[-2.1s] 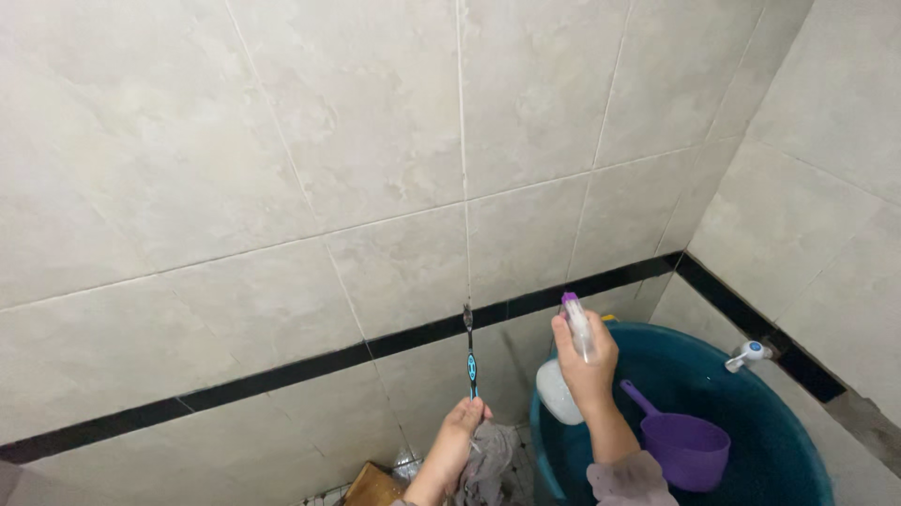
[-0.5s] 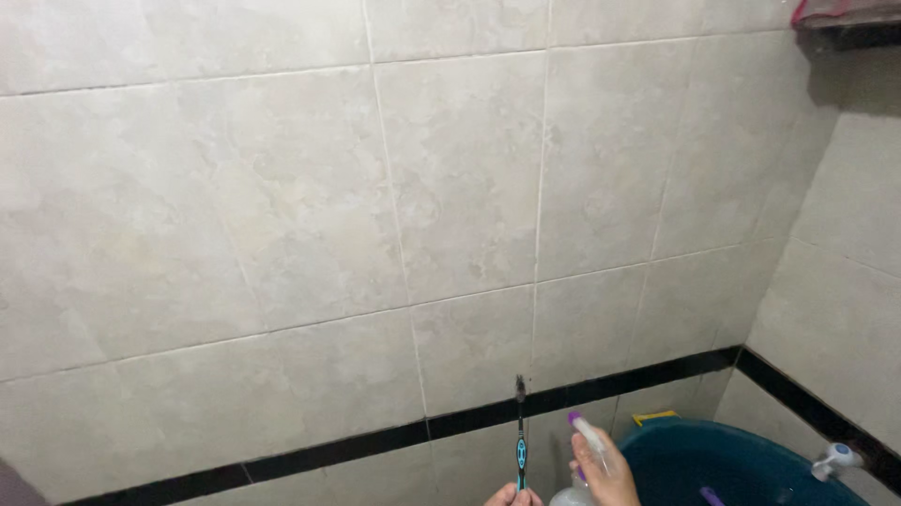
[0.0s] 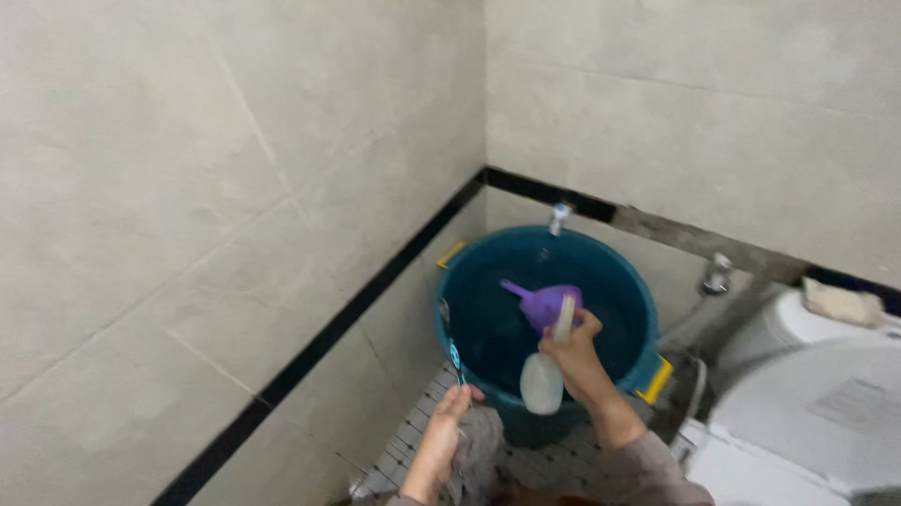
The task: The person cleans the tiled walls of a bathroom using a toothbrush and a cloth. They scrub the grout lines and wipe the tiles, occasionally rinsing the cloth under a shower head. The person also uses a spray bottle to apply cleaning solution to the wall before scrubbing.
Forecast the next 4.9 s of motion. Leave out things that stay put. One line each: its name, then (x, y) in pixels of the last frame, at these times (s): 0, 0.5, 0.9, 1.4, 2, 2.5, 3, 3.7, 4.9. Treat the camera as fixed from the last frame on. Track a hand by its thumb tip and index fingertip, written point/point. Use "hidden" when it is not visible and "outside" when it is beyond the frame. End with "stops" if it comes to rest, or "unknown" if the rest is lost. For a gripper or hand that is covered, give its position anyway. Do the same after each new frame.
black and teal toothbrush: (453, 350) (648, 279) (706, 248) (692, 242) (577, 260) (429, 365) (387, 363) (349, 259) (359, 187)
spray bottle with purple nozzle: (549, 360) (804, 271) (846, 255) (838, 259) hidden hidden hidden hidden hidden
gray cloth: (476, 447) (631, 364) (687, 322) (678, 315) (598, 347) (443, 419) (375, 412) (326, 354) (339, 298)
left hand: (465, 389)/(477, 402) (645, 316)/(658, 320) (702, 281)/(715, 289) (689, 272)/(702, 281) (585, 299)/(596, 295) (391, 402)/(417, 386) (399, 418)/(364, 406) (329, 349)/(311, 347) (338, 292)/(319, 297)
right hand: (539, 340)/(569, 312) (786, 261)/(847, 250) (839, 249)/(888, 229) (821, 259)/outside (578, 281)/(565, 285) (442, 410)/(435, 393) (397, 406)/(390, 396) (358, 278)/(362, 274) (361, 199)/(366, 202)

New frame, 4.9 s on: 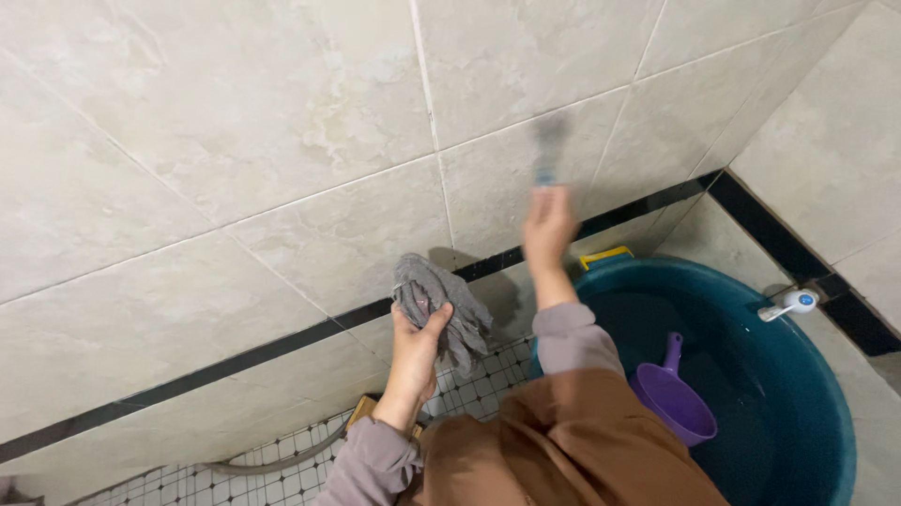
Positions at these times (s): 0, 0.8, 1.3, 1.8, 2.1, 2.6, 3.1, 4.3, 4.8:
black and teal toothbrush: (545, 169) (518, 170) (544, 187) (469, 232) (488, 236) (467, 253) (437, 271) (459, 270) (474, 284)
gray cloth: (442, 306) (457, 300) (431, 309) (417, 322) (406, 325) (403, 327) (402, 327) (401, 316) (418, 314)
left hand: (444, 304)/(421, 286) (461, 300)/(433, 282) (434, 308)/(402, 292) (420, 318)/(391, 306) (410, 323)/(381, 311) (408, 325)/(381, 314) (409, 326)/(381, 316) (407, 315)/(378, 306) (424, 312)/(394, 303)
right hand: (538, 188)/(541, 193) (534, 184)/(540, 191) (519, 209)/(521, 215) (480, 241)/(484, 242) (480, 251)/(485, 253) (469, 260)/(477, 264) (438, 276)/(449, 279) (448, 284)/(448, 290) (459, 285)/(457, 292)

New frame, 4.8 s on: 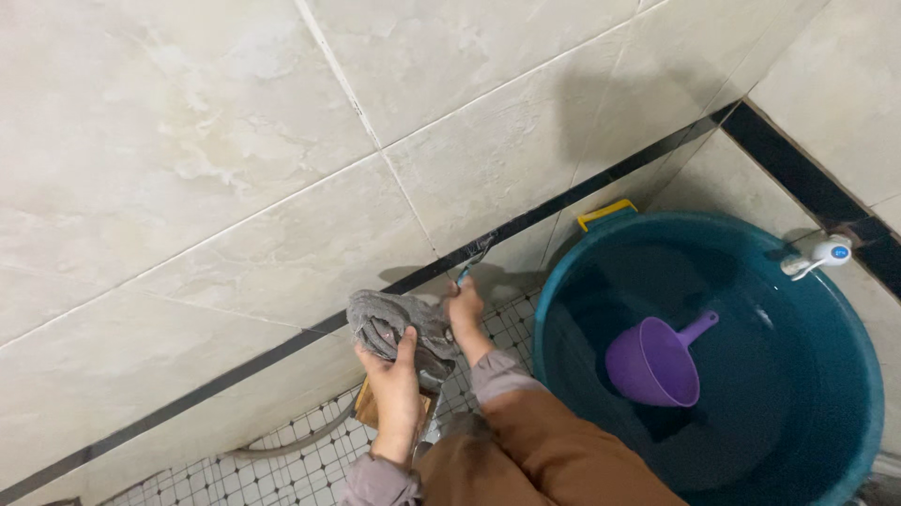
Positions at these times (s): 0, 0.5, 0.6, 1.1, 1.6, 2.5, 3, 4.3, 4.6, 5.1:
black and teal toothbrush: (467, 267) (453, 244) (484, 259) (463, 248) (494, 256) (509, 257) (505, 223) (523, 219) (532, 201) (547, 215)
gray cloth: (401, 330) (401, 323) (403, 325) (414, 322) (423, 317) (425, 324) (430, 320) (434, 315) (429, 319) (427, 318)
left hand: (407, 329)/(372, 317) (409, 327)/(371, 319) (408, 328)/(369, 321) (420, 322)/(390, 313) (429, 320)/(397, 309) (428, 320)/(398, 308) (433, 320)/(404, 308) (440, 321)/(409, 308) (435, 323)/(401, 310) (430, 325)/(398, 311)
right hand: (451, 270)/(450, 277) (448, 261)/(453, 265) (468, 260)/(468, 264) (463, 273)/(468, 271) (480, 259)/(481, 268) (500, 257)/(499, 249) (500, 245)/(500, 247) (500, 230)/(501, 238) (520, 221)/(520, 230) (521, 230)/(523, 236)

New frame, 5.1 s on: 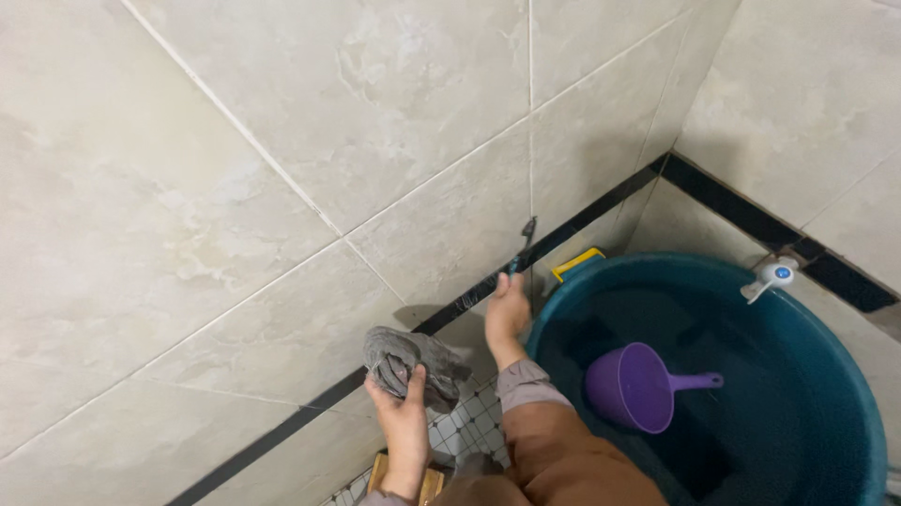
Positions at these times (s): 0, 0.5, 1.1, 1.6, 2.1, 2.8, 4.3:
black and teal toothbrush: (517, 260) (471, 257) (457, 223) (554, 171) (526, 183) (445, 272) (506, 266)
gray cloth: (415, 365) (418, 371) (425, 371) (420, 377) (409, 383) (401, 392) (409, 401)
left hand: (418, 372)/(389, 362) (419, 374)/(388, 364) (426, 372)/(395, 358) (419, 380)/(385, 366) (410, 385)/(378, 372) (404, 393)/(378, 387) (414, 405)/(382, 395)
right hand: (495, 276)/(498, 281) (478, 270)/(482, 271) (475, 239)/(480, 241) (529, 206)/(558, 180) (497, 215)/(521, 189) (443, 298)/(453, 272) (489, 273)/(503, 258)

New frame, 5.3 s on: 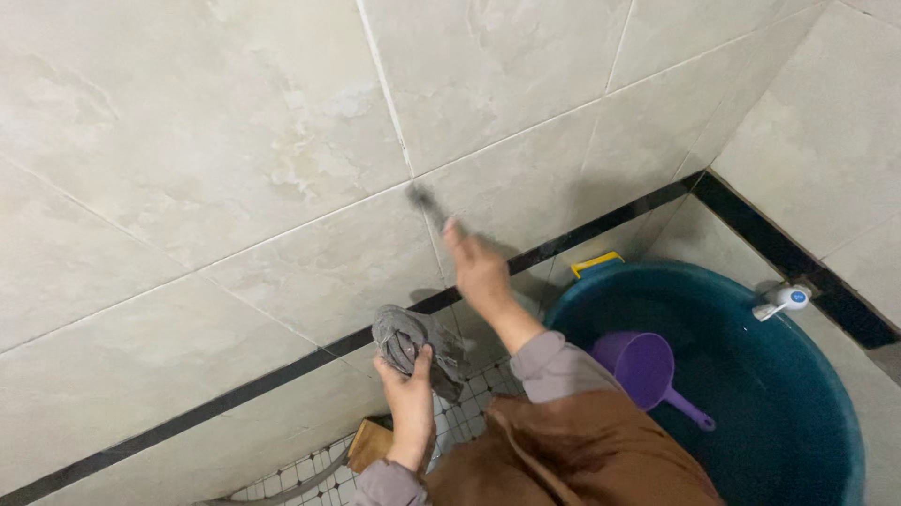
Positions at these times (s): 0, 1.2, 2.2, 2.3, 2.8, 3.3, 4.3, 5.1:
black and teal toothbrush: (442, 222) (418, 291) (465, 279) (466, 302) (486, 271) (338, 400) (292, 433) (322, 372)
gray cloth: (420, 347) (359, 389) (377, 392) (383, 391) (384, 420) (381, 488) (415, 406) (420, 302)
left hand: (425, 349)/(396, 338) (361, 384)/(336, 386) (376, 394)/(352, 389) (379, 395)/(355, 388) (387, 421)/(348, 396) (355, 419)/(370, 418) (296, 465)/(314, 462) (323, 403)/(330, 405)
right hand: (462, 249)/(448, 222) (403, 311)/(418, 300) (446, 298)/(461, 287) (451, 303)/(470, 287) (467, 291)/(475, 283) (359, 437)/(358, 425) (408, 369)/(410, 343) (410, 322)/(426, 293)

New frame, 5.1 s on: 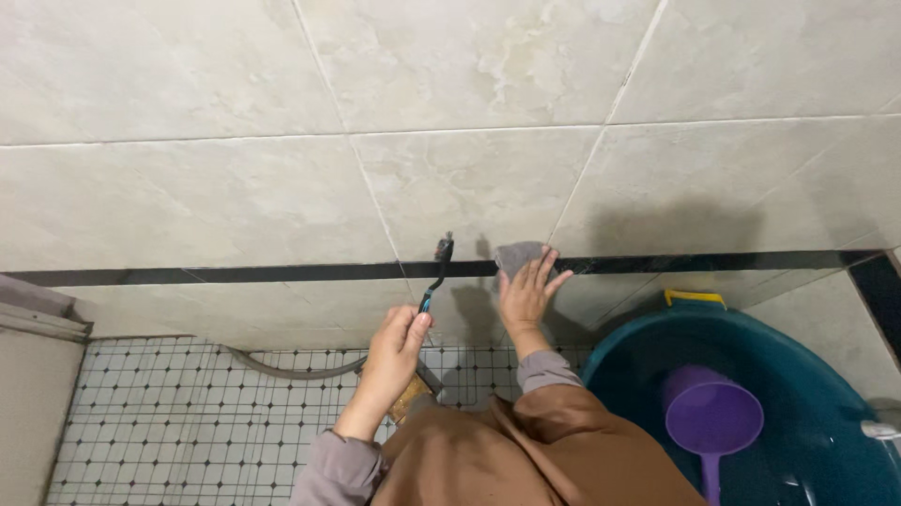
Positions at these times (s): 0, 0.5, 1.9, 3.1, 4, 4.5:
black and teal toothbrush: (432, 288) (461, 259) (457, 252) (452, 256) (473, 244) (432, 259)
gray cloth: (521, 261) (610, 154) (648, 270) (571, 265) (760, 180) (544, 297)
left hand: (426, 317)/(427, 321) (453, 288)/(454, 292) (457, 280)/(462, 278) (453, 285)/(456, 282) (473, 272)/(478, 272) (434, 287)/(440, 289)
right hand: (503, 277)/(531, 255) (594, 145)/(675, 126) (686, 258)/(690, 267) (580, 266)/(594, 259) (774, 160)/(822, 170) (555, 275)/(542, 277)

